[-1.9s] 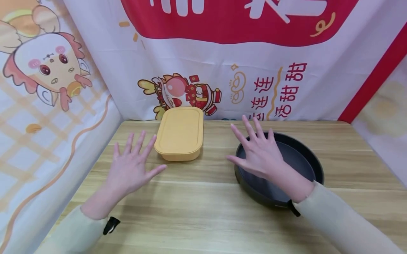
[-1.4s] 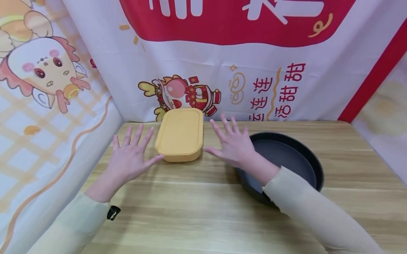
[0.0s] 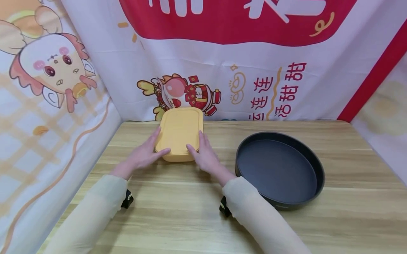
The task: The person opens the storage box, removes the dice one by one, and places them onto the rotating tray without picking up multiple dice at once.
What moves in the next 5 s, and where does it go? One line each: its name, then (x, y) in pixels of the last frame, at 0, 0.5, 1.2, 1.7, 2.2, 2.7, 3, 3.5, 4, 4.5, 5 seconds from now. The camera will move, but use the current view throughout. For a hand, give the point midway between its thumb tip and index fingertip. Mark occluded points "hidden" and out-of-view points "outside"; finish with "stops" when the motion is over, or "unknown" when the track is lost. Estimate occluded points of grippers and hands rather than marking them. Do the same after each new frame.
yellow plastic storage box: (180, 142) (181, 142) (183, 150) (189, 159) (195, 166) (198, 167) (198, 167) (195, 165) stops
yellow plastic lid: (180, 131) (181, 131) (183, 139) (188, 148) (194, 155) stops
right hand: (192, 137) (193, 138) (196, 147) (203, 158) (210, 167) (212, 169) (212, 169) (214, 169) (212, 173) stops

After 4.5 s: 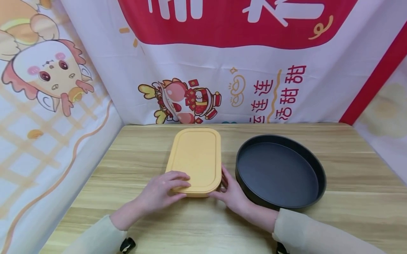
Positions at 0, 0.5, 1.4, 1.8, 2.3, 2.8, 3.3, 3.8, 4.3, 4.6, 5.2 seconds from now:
yellow plastic lid: (195, 159) (194, 160) (193, 156) (191, 154) (188, 149) (169, 147) (153, 147) (148, 144) (141, 145) (140, 146) (138, 147)
left hand: (185, 191) (186, 191) (179, 181) (176, 174) (173, 167) (151, 162) (134, 164) (129, 165) (126, 168) (124, 164) (116, 160)

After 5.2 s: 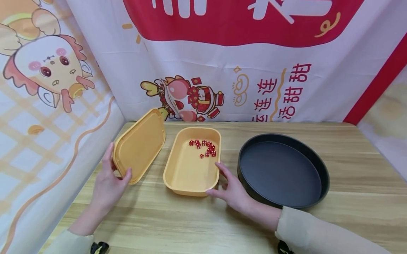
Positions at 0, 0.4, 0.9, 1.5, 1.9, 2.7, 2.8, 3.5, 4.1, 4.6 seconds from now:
yellow plastic lid: (140, 145) (139, 146) (139, 147) (144, 155) (146, 159) stops
left hand: (119, 158) (117, 157) (114, 158) (121, 168) (123, 174) (126, 174) (126, 174) (147, 166) (172, 165) (187, 160)

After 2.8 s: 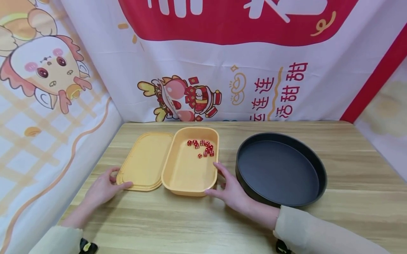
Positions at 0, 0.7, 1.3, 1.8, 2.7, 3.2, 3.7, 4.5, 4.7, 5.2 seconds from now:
small red die: (200, 156) (200, 156) (200, 156) (200, 156) (200, 156) (200, 156) (199, 156) (199, 156) (198, 153) (207, 142)
left hand: (123, 175) (144, 167) (169, 165) (185, 160) (196, 147) (197, 153) (198, 157) (198, 156) (196, 154) (204, 142)
right hand: (206, 175) (207, 174) (230, 166) (268, 168) (318, 167) stops

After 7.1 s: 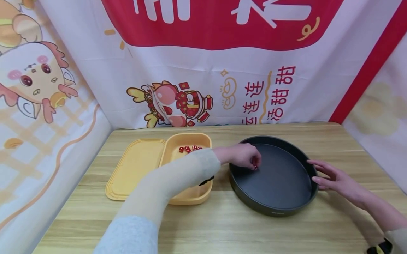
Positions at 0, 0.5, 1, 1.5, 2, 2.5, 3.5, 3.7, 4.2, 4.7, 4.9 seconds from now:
small red die: (198, 160) (198, 160) (198, 160) (198, 160) (198, 160) (198, 162) (198, 163) (198, 160) (201, 152) (225, 154) (237, 157)
left hand: (252, 168) (242, 160) (223, 154) (197, 155) (195, 161) (197, 163) (197, 164) (196, 160) (200, 154) (223, 156) (235, 158)

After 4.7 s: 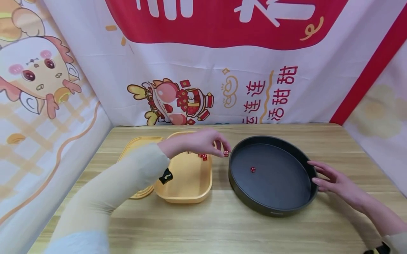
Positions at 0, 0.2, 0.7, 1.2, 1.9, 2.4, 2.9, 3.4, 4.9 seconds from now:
small red die: (226, 153) (238, 156) (260, 161) (266, 166) (262, 175) stops
small red die: (205, 157) (205, 157) (205, 157) (205, 157) (205, 157) (205, 157) (205, 157) (205, 157) (202, 166)
left hand: (224, 155) (236, 158) (258, 162) (264, 167) (259, 168) (244, 170) (223, 161) (205, 158) (199, 168)

